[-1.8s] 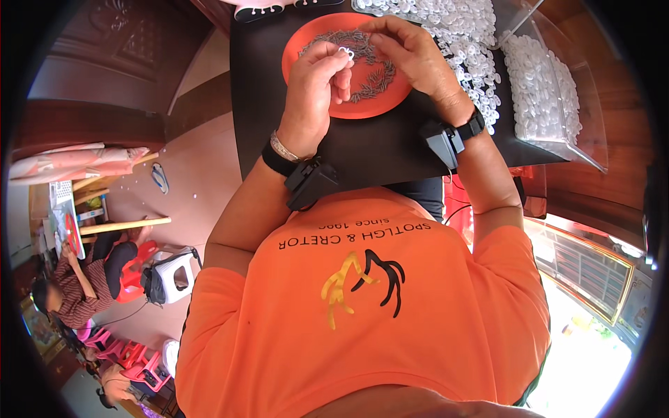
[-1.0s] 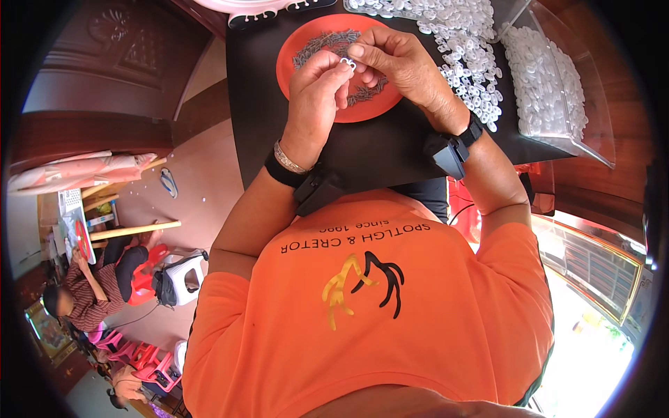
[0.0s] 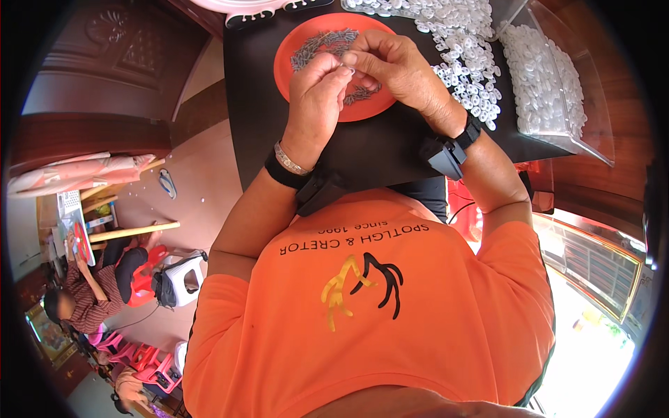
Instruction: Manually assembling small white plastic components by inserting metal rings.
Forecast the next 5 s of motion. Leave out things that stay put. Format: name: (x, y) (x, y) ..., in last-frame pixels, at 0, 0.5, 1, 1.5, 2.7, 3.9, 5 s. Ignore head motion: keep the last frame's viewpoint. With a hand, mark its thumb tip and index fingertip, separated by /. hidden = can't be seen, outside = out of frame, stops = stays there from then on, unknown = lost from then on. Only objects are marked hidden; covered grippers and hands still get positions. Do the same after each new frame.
small white plastic piece: (349, 69) (342, 62) (343, 62) (346, 60) (329, 56) (336, 61) (334, 63)
small white plastic piece: hidden hidden hidden (417, 39) (339, 55) stops
small metal pin: (347, 64) hidden hidden hidden (331, 49) hidden hidden
left hand: (347, 69)/(349, 80) (341, 63)/(343, 75) (344, 63)/(344, 75) (343, 60)/(347, 73) (318, 55)/(330, 63) (331, 60)/(337, 71) (317, 56)/(333, 63)
right hand: (346, 58)/(349, 68) (406, 30)/(409, 24) (464, 39)/(461, 32) (420, 41)/(419, 37) (348, 61)/(338, 53) (348, 60)/(339, 48) (335, 74)/(332, 51)

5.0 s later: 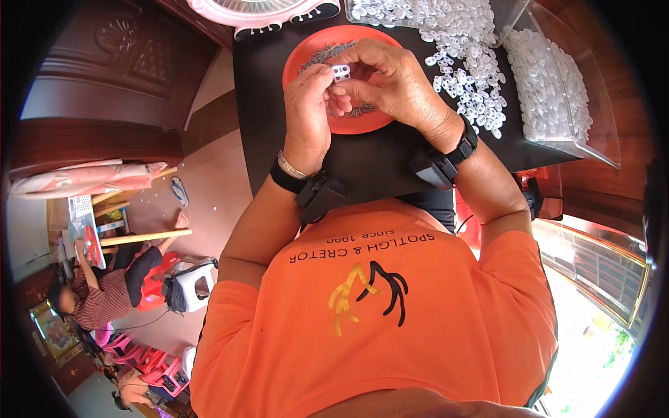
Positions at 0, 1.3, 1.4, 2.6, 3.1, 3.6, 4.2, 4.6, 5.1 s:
small white plastic piece: (341, 76) (351, 62) (379, 31) hidden hidden hidden hidden hidden hidden
small white plastic piece: (341, 69) (351, 56) (379, 26) hidden hidden hidden hidden hidden hidden
small white plastic piece: hidden hidden hidden (402, 50) (343, 63) (330, 63) (352, 73) (357, 76) (356, 77)
left hand: (324, 69)/(340, 76) (321, 73)/(336, 84) (319, 73)/(335, 87) (330, 64)/(347, 73) (334, 64)/(346, 73) (327, 65)/(335, 73) (351, 75)/(354, 86) (356, 80)/(358, 91) (356, 80)/(357, 91)
right hand: (342, 87)/(338, 64) (354, 71)/(359, 50) (387, 42)/(395, 25) (409, 51)/(407, 47) (357, 64)/(352, 63) (368, 83)/(365, 76) (362, 52)/(362, 68) (359, 62)/(365, 78) (360, 64)/(366, 77)

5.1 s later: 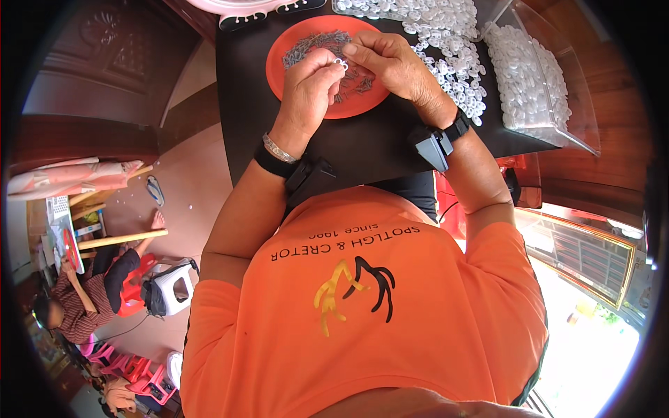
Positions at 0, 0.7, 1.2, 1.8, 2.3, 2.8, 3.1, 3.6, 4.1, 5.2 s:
small white plastic piece: hidden hidden hidden hidden (389, 36) (343, 61) (347, 48) (346, 53) (339, 58) hidden
left hand: (341, 66)/(341, 77) (341, 74)/(339, 85) (337, 64)/(339, 77) (333, 63)/(334, 76) (330, 63)/(334, 75) (325, 58)/(334, 69) (333, 62)/(337, 73) (339, 66)/(340, 78) (339, 68)/(340, 79) (324, 60)/(337, 70)
right hand: (345, 51)/(350, 64) (342, 61)/(343, 67) (356, 42)/(352, 51) (421, 43)/(420, 36) (388, 41)/(388, 35) (349, 68)/(339, 62) (352, 52)/(343, 49) (354, 50)/(342, 47) (350, 59)/(339, 53) (332, 78)/(331, 58)

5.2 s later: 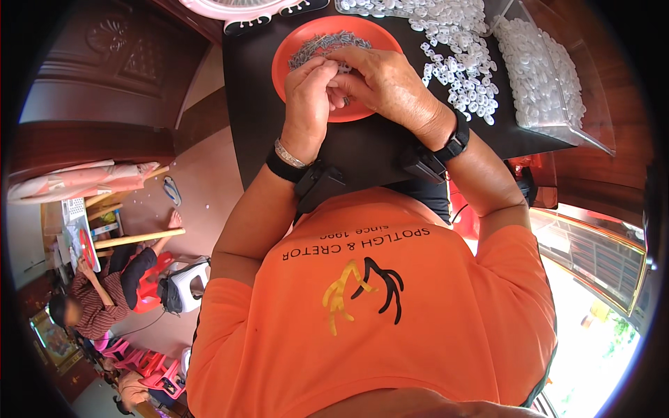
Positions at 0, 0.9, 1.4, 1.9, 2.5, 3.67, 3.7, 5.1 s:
small white plastic piece: hidden (343, 63) (576, 34) hidden hidden hidden hidden hidden
small white plastic piece: hidden (344, 60) (576, 30) hidden hidden hidden hidden hidden
small white plastic piece: hidden hidden hidden hidden (427, 48) (367, 61) (362, 63) (306, 48)
left hand: (328, 62)/(343, 72) (328, 59)/(344, 68) (326, 60)/(343, 73) (329, 59)/(346, 72) (328, 59)/(343, 71) (344, 62)/(361, 75) (343, 61)/(360, 76) (302, 51)/(313, 55)

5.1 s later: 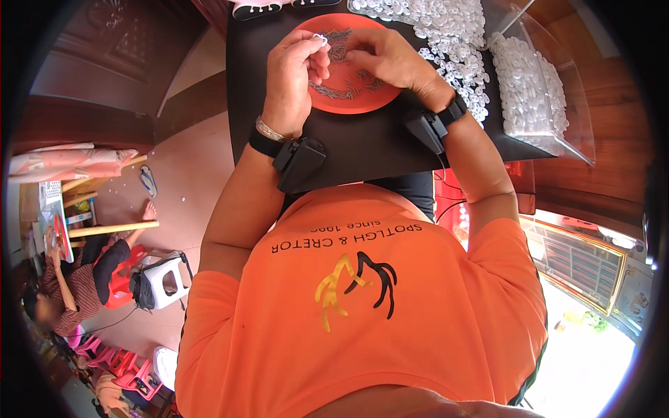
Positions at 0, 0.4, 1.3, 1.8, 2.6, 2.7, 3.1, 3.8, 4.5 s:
small white plastic piece: (320, 39) (340, 51) (314, 39) (324, 40) (343, 51) (344, 51) (348, 55) (348, 56) (347, 60)
left hand: (316, 40)/(325, 46) (337, 50)/(343, 59) (310, 41)/(320, 48) (316, 41)/(329, 48) (340, 51)/(348, 63) (342, 53)/(350, 65) (347, 56)/(351, 67) stops
right hand: (351, 60)/(350, 55) (357, 48)/(351, 46) (354, 51)/(355, 50) (345, 69)/(342, 61) (358, 35)/(354, 44) (354, 37)/(352, 48) (349, 42)/(351, 56) (352, 45)/(357, 58) (348, 50)/(352, 59)

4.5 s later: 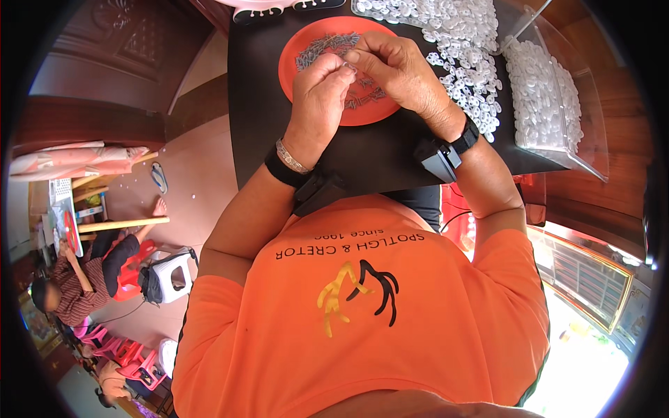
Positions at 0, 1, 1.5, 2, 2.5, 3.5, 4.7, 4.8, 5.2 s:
small white plastic piece: (349, 68) (343, 58) (345, 60) (347, 60) (345, 56) (339, 57) (347, 65) stops
small white plastic piece: hidden hidden hidden (454, 78) (361, 58) (356, 56) stops
left hand: (349, 68)/(354, 80) (341, 59)/(346, 71) (339, 58)/(347, 69) (342, 60)/(348, 70) (334, 55)/(346, 65) (328, 56)/(340, 64) (343, 65)/(348, 72) stops
right hand: (349, 57)/(355, 65) (453, 39)/(448, 36) (468, 75)/(461, 71) (458, 81)/(458, 74) (371, 69)/(358, 53) (362, 56)/(347, 51) (365, 53)/(359, 47) stops

